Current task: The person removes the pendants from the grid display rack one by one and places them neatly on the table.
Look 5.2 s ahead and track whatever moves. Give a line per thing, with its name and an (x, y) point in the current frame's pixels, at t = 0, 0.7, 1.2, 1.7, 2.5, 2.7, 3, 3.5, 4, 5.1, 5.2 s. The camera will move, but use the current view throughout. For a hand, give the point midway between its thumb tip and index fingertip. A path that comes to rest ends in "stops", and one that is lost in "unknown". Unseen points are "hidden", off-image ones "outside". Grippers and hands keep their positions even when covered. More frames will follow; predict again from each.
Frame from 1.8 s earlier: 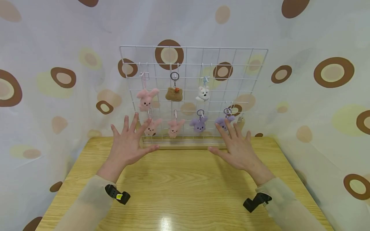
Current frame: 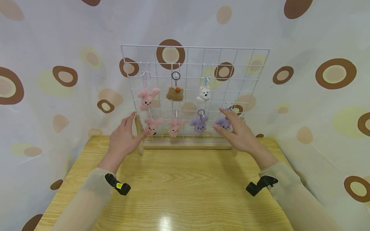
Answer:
white plush dog keychain: (204, 94) (204, 94) (204, 94) (204, 94) (204, 94) (204, 94) (204, 94) (201, 93) stops
right hand: (220, 117) (218, 110) (217, 104) (215, 100) (211, 95) (211, 95) (211, 94) (210, 89) (205, 88) stops

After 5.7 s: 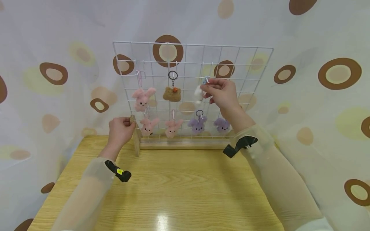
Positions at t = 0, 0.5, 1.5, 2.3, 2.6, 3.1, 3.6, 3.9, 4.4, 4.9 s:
white plush dog keychain: (198, 94) (201, 95) (206, 99) (208, 117) (213, 125) (219, 135) (221, 145) (222, 152) (227, 158) (230, 164)
right hand: (206, 86) (207, 85) (212, 91) (214, 104) (220, 111) (224, 122) (226, 133) (228, 140) (232, 147) (234, 152)

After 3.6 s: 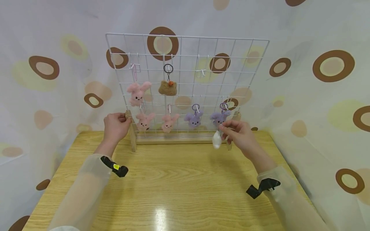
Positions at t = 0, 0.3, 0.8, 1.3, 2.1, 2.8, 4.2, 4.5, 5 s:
white plush dog keychain: (217, 139) (219, 145) (223, 152) (226, 157) (220, 155) (216, 153) stops
right hand: (222, 127) (224, 134) (228, 141) (230, 146) (224, 144) (222, 144) (224, 144) (223, 143) (222, 140)

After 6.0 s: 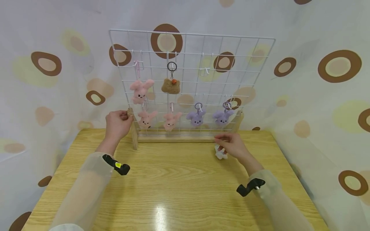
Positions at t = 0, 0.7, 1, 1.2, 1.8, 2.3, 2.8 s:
right hand: (218, 138) (208, 133) (205, 124) (202, 119) (194, 107) (190, 96) (183, 89)

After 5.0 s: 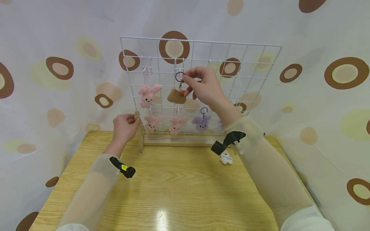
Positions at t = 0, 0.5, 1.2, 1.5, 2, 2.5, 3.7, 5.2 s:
brown plush capybara keychain: (177, 96) (187, 110) (200, 137) (203, 142) (206, 150) (208, 158) stops
right hand: (188, 79) (196, 93) (205, 121) (209, 129) (212, 137) (214, 146) (213, 147) (214, 144)

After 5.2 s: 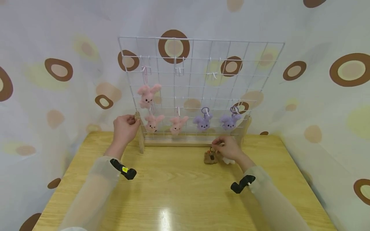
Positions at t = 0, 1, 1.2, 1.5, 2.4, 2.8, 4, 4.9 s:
right hand: (215, 144) (206, 136) (206, 135) (206, 136) (205, 137) (203, 133) (181, 112) (154, 89)

